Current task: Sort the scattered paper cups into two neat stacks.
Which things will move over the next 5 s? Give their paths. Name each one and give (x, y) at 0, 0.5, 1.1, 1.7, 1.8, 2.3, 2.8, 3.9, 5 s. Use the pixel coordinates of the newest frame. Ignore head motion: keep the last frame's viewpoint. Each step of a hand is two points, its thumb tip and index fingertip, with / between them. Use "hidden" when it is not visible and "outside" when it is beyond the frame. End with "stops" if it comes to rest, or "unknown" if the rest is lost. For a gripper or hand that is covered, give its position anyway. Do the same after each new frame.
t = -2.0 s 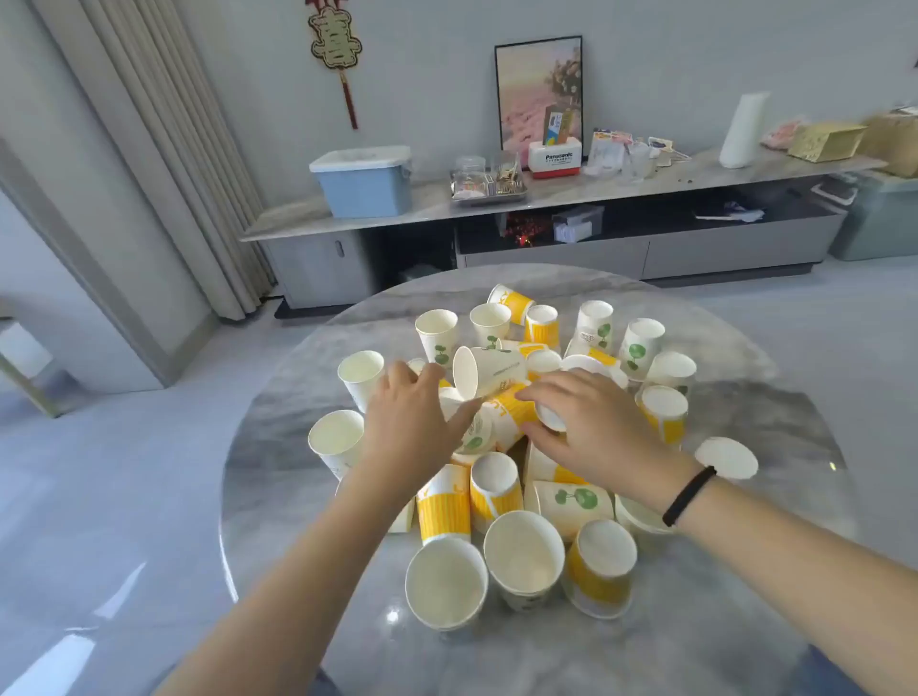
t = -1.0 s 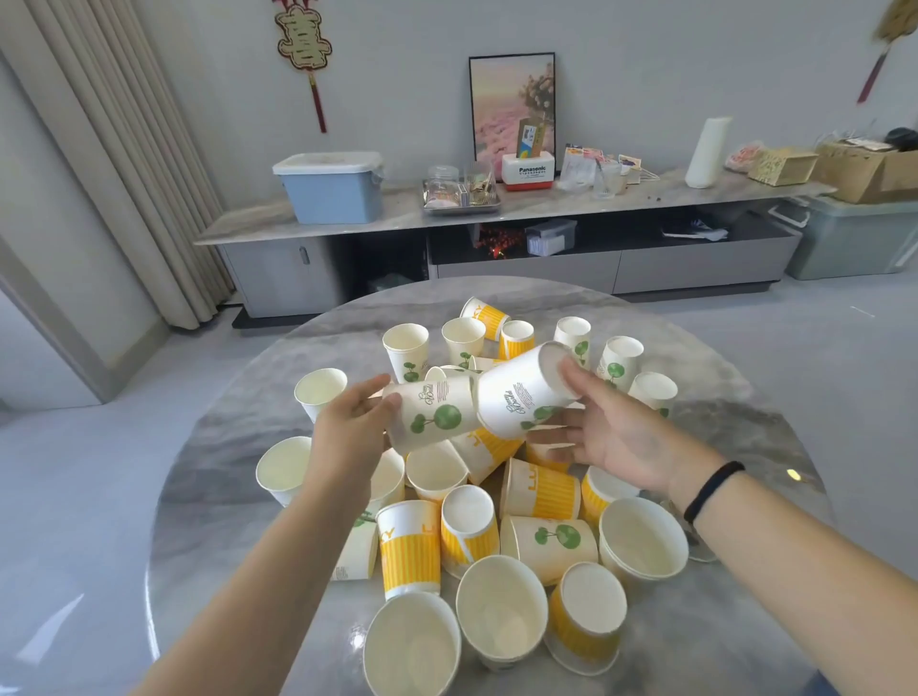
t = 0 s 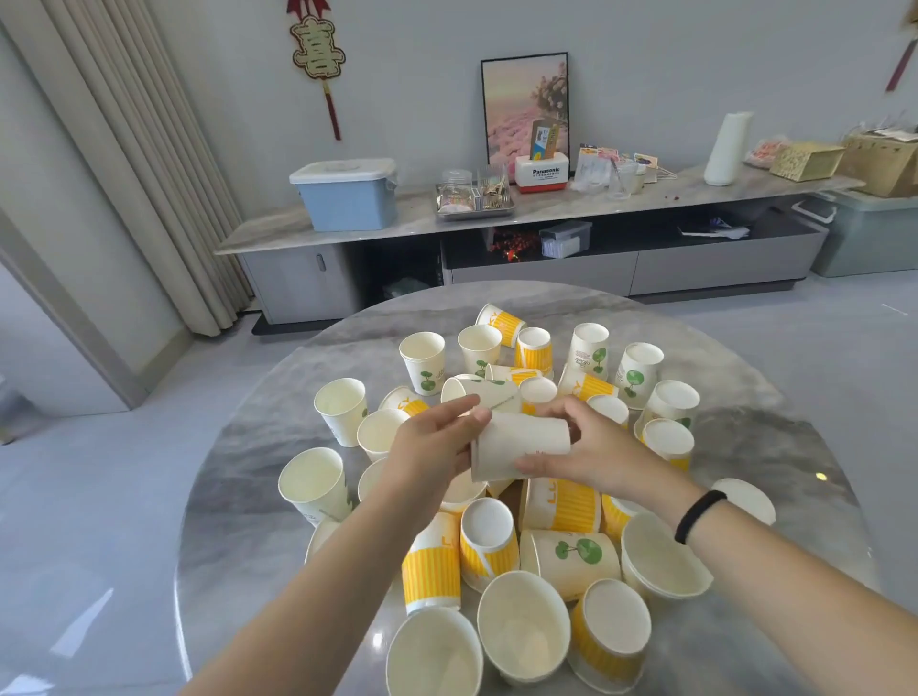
white paper cup with green print: (522, 445) (584, 391) (566, 481) (443, 585) (425, 584) hidden hidden hidden hidden
white paper cup with green print: (480, 393) (506, 355) hidden hidden hidden hidden hidden hidden hidden
white paper cup with green print: (524, 627) (524, 627) (524, 627) (524, 627) (524, 627) (524, 613) (487, 519) hidden hidden
white paper cup with green print: (323, 540) (323, 540) (323, 540) (323, 540) (323, 540) (323, 540) (358, 556) (430, 589) hidden
white paper cup with green print: (374, 482) (374, 482) (374, 482) (374, 482) (374, 482) (374, 482) (374, 482) (374, 482) (371, 509)
left hand: (483, 408)/(482, 397) (477, 363)/(477, 385) (469, 536)/(465, 532) (386, 575)/(397, 592) (370, 548)/(380, 573) (415, 566)/(439, 561) (340, 560)/(319, 522) (442, 637)/(465, 614) (350, 493)/(357, 497)
right hand: (513, 458)/(531, 413) (574, 415)/(586, 358) (557, 521)/(551, 445) (431, 630)/(436, 508) (417, 635)/(422, 511) outside/(469, 575) (454, 583)/(440, 466) (441, 678)/(406, 548) (426, 662)/(433, 499)

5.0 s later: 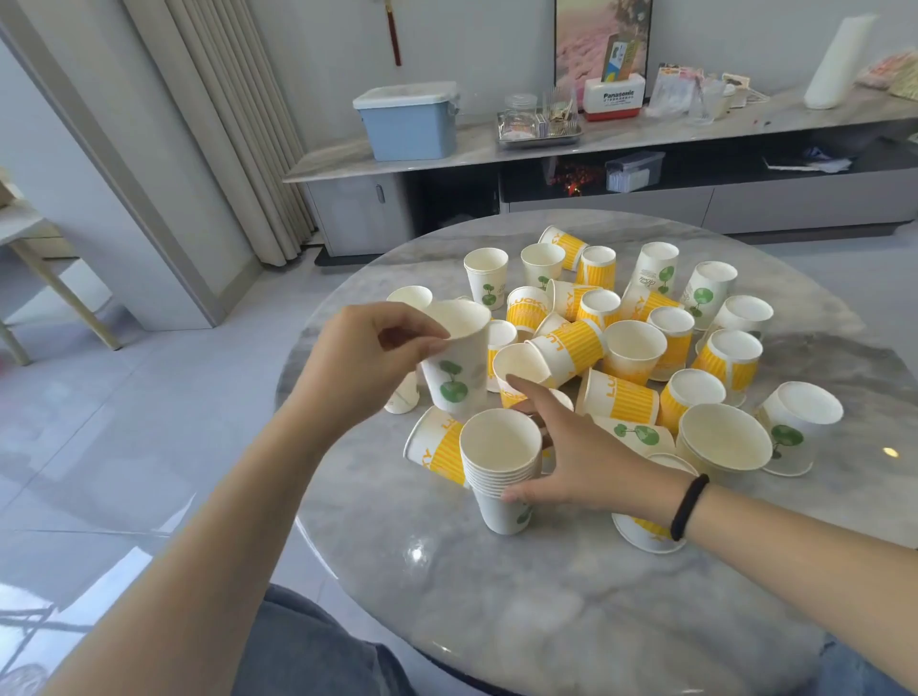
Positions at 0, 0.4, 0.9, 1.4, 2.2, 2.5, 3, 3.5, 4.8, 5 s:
white paper cup with green print: (505, 508) (505, 508) (505, 508) (505, 508) (505, 508) (505, 508) (505, 508) (505, 508) (528, 507) (504, 456)
white paper cup with green print: (403, 393) (403, 393) (401, 392) (401, 343) (511, 418) hidden hidden hidden hidden hidden
white paper cup with green print: (456, 356) (501, 424) hidden hidden hidden hidden hidden hidden hidden hidden
left hand: (439, 342)/(447, 341) (476, 446)/(482, 442) (425, 374)/(429, 372) (399, 363)/(392, 380) (512, 440)/(509, 442) (498, 406)/(495, 412) (518, 404)/(496, 438) (518, 391)/(505, 428) (508, 436)/(523, 457) (475, 370)/(499, 398)
right hand: (496, 492)/(504, 370) (499, 495)/(511, 367) (494, 474)/(495, 381) (492, 469)/(497, 372) (497, 475)/(497, 366) (504, 484)/(501, 368) (588, 479)/(586, 414) (583, 434)/(579, 354) (539, 445)/(509, 435) (525, 378)/(492, 390)

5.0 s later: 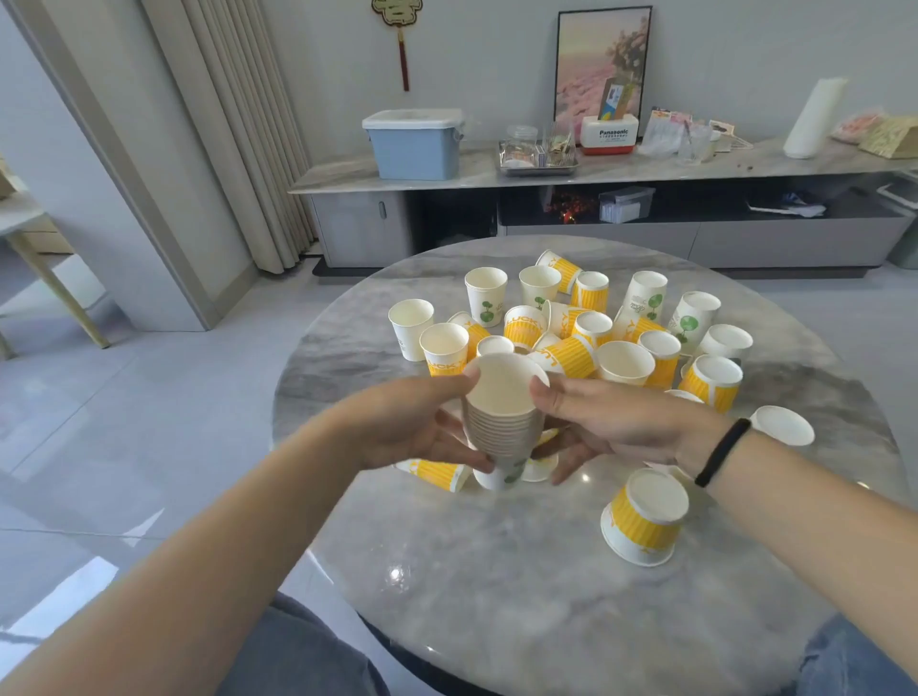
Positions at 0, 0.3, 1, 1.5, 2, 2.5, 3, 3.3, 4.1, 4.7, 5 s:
white paper cup with green print: (502, 462) (417, 367) (395, 368) stops
white paper cup with green print: (486, 294) (486, 294) (486, 294) (491, 299) (411, 244) (388, 305) hidden hidden hidden hidden hidden
white paper cup with green print: (539, 286) (539, 286) (539, 286) (531, 285) (486, 215) (414, 207) (381, 294) (378, 322) hidden hidden hidden
white paper cup with green print: (644, 296) (644, 296) (644, 296) (644, 296) (644, 296) (644, 296) (644, 296) (644, 296) (644, 296) (650, 300) (650, 246)
white paper cup with green print: (691, 319) (691, 319) (691, 319) (691, 319) (691, 319) (691, 319) (691, 319) (691, 319) (690, 317) (689, 316) (716, 263)
left hand: (478, 378)/(498, 406) (391, 293)/(408, 317) (408, 266)/(402, 291) (484, 302)/(481, 287) (402, 220)/(398, 228) (375, 291)/(373, 293) (389, 333)/(350, 277) (384, 350)/(374, 303) (620, 289)/(609, 262) (663, 294)/(656, 263) (666, 244)/(657, 197)
right hand: (528, 387)/(494, 399) (422, 296)/(418, 321) (446, 279)/(452, 289) (530, 285)/(536, 288) (500, 210)/(504, 224) (420, 211)/(425, 229) (380, 288)/(388, 308) (387, 330)/(379, 334) (655, 290)/(656, 275) (685, 307)/(694, 280) (721, 248)/(743, 218)

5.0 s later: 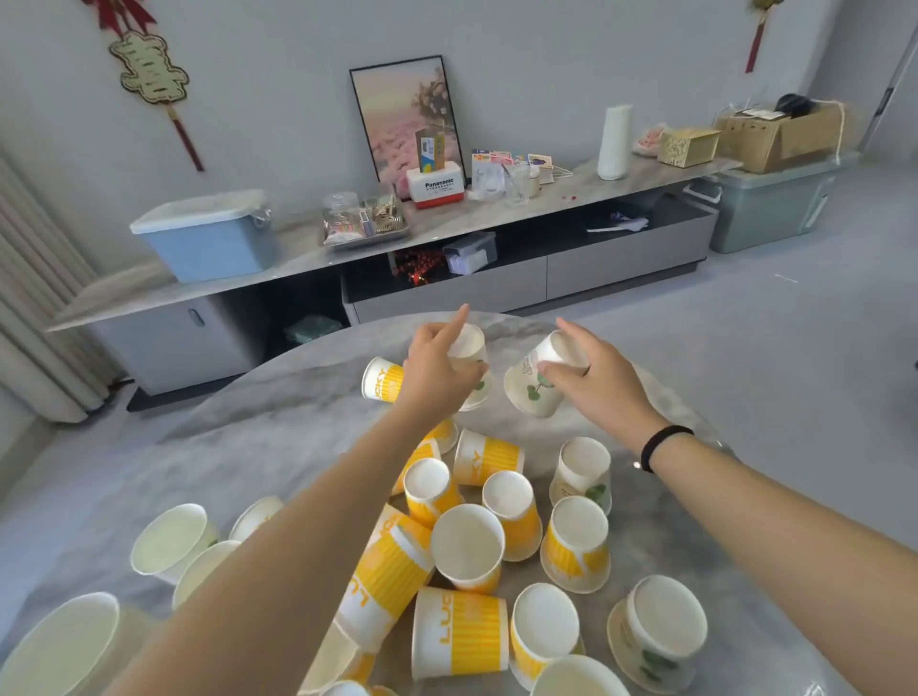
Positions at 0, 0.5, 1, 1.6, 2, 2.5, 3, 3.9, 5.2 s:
white paper cup with green print: (468, 364) (348, 554) (314, 684) (313, 623) hidden hidden hidden hidden hidden
white paper cup with green print: (545, 375) (442, 501) (385, 620) (364, 617) (434, 538) (472, 449) (463, 445) hidden hidden
white paper cup with green print: (582, 474) (582, 474) (582, 474) (582, 474) (582, 474) (574, 469) (556, 425) (527, 568) hidden
white paper cup with green print: (657, 633) (657, 633) (657, 633) (657, 633) (657, 633) (657, 633) (657, 633) (668, 662) outside
left hand: (484, 361)/(461, 302) (361, 521)/(369, 495) (296, 601)/(338, 621) (298, 580)/(327, 560) (420, 544)/(379, 481) (477, 447)/(420, 407) (444, 435)/(404, 416) (499, 522)/(449, 499) (23, 584)/outside
right hand: (543, 361)/(558, 313) (460, 449)/(447, 464) (384, 565)/(376, 578) (378, 573)/(358, 590) (457, 507)/(446, 517) (548, 476)/(558, 430) (577, 387)/(562, 402) (626, 627)/(629, 584) (262, 573)/(265, 550)

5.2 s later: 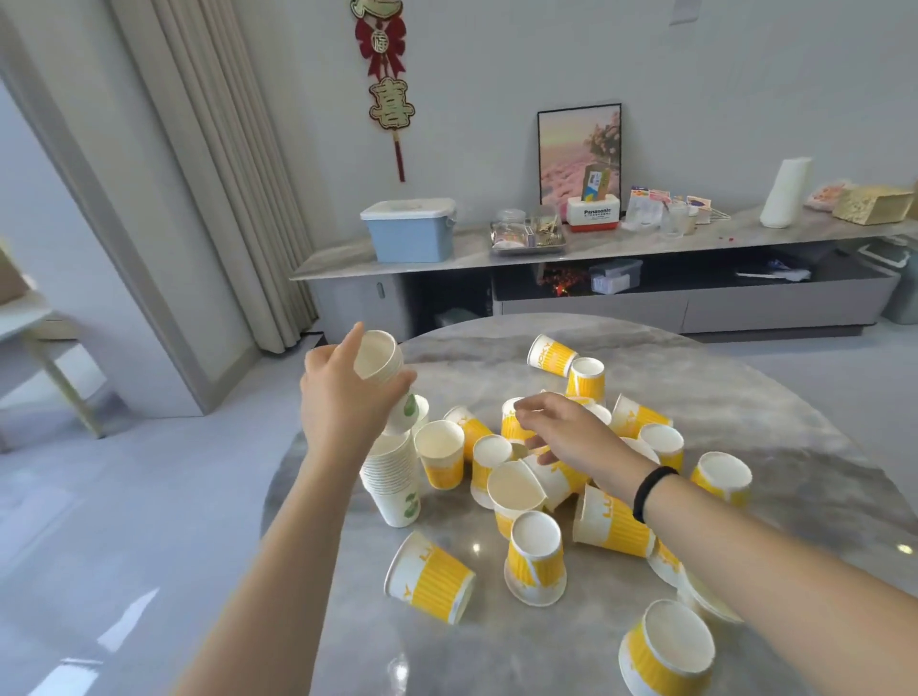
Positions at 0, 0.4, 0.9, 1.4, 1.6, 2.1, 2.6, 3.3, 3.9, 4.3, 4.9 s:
white paper cup with green print: (390, 385) (377, 426) hidden hidden hidden hidden hidden hidden hidden hidden hidden
yellow paper cup: (429, 577) (429, 577) (429, 577) (437, 572) (461, 504) (518, 471) hidden hidden hidden hidden hidden
yellow paper cup: (556, 478) (555, 476) (552, 474) (558, 468) (559, 432) (570, 397) (506, 474) hidden hidden hidden hidden
yellow paper cup: (535, 557) (535, 557) (535, 557) (535, 557) (535, 557) (535, 557) (535, 557) (538, 512) (505, 471) (505, 484) hidden
yellow paper cup: (614, 522) (614, 522) (614, 522) (614, 522) (614, 522) (614, 522) (614, 522) (614, 522) (619, 532) (608, 523) (539, 486)
yellow paper cup: (515, 495) (515, 495) (515, 495) (515, 495) (515, 495) (515, 495) (515, 495) (515, 495) (515, 495) (509, 524) (544, 536)
left hand: (411, 368)/(355, 318) (422, 423)/(376, 383) (436, 429)/(431, 432) (444, 536)/(442, 501) (458, 464)/(463, 423) (511, 466)/(531, 466) (466, 478)/(480, 450) (502, 491)/(497, 514) (496, 457)/(512, 442) (505, 484)/(521, 475) (510, 444)/(527, 466)
right hand: (518, 407)/(510, 403) (501, 427)/(497, 424) (538, 474)/(521, 450) (561, 484)/(529, 441) (550, 460)/(542, 399) (560, 400)/(592, 354) (501, 504)/(505, 435) (532, 488)/(544, 462) (585, 533)/(574, 478) (583, 531)/(592, 511) (551, 496)/(552, 491)

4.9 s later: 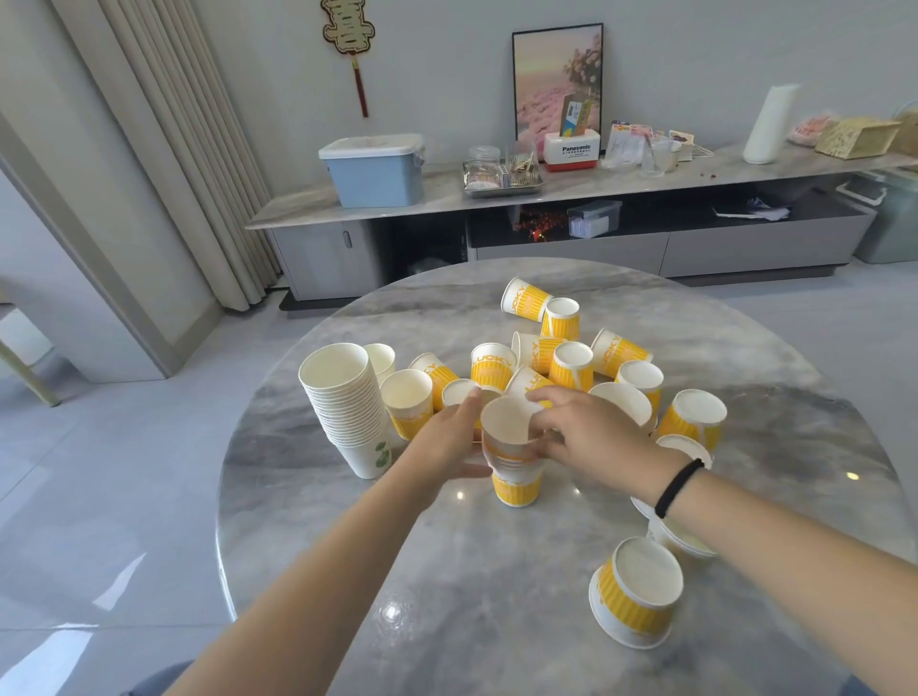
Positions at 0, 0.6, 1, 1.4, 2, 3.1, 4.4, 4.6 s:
yellow paper cup: (516, 482) (530, 470) stops
yellow paper cup: (459, 395) (480, 413) (481, 364) (546, 357) (534, 413) hidden hidden hidden
yellow paper cup: (407, 400) (407, 400) (407, 400) (407, 400) (427, 398) hidden hidden hidden
yellow paper cup: (435, 376) (435, 376) (435, 376) (435, 376) (435, 376) (426, 374) (537, 382) (538, 398)
left hand: (480, 390)/(499, 412) (483, 401)/(466, 369) (481, 354)/(459, 313) (520, 390)/(498, 365) (425, 404)/(425, 400) (475, 361)/(478, 361) (535, 377)/(537, 376) (541, 419)/(542, 412)
right hand: (524, 442)/(526, 437) (530, 458)/(518, 390) (528, 398)/(530, 368) (563, 338)/(560, 357) (530, 428)/(517, 423) (587, 417)/(591, 402) (586, 351)/(574, 342) (563, 368)/(548, 369)

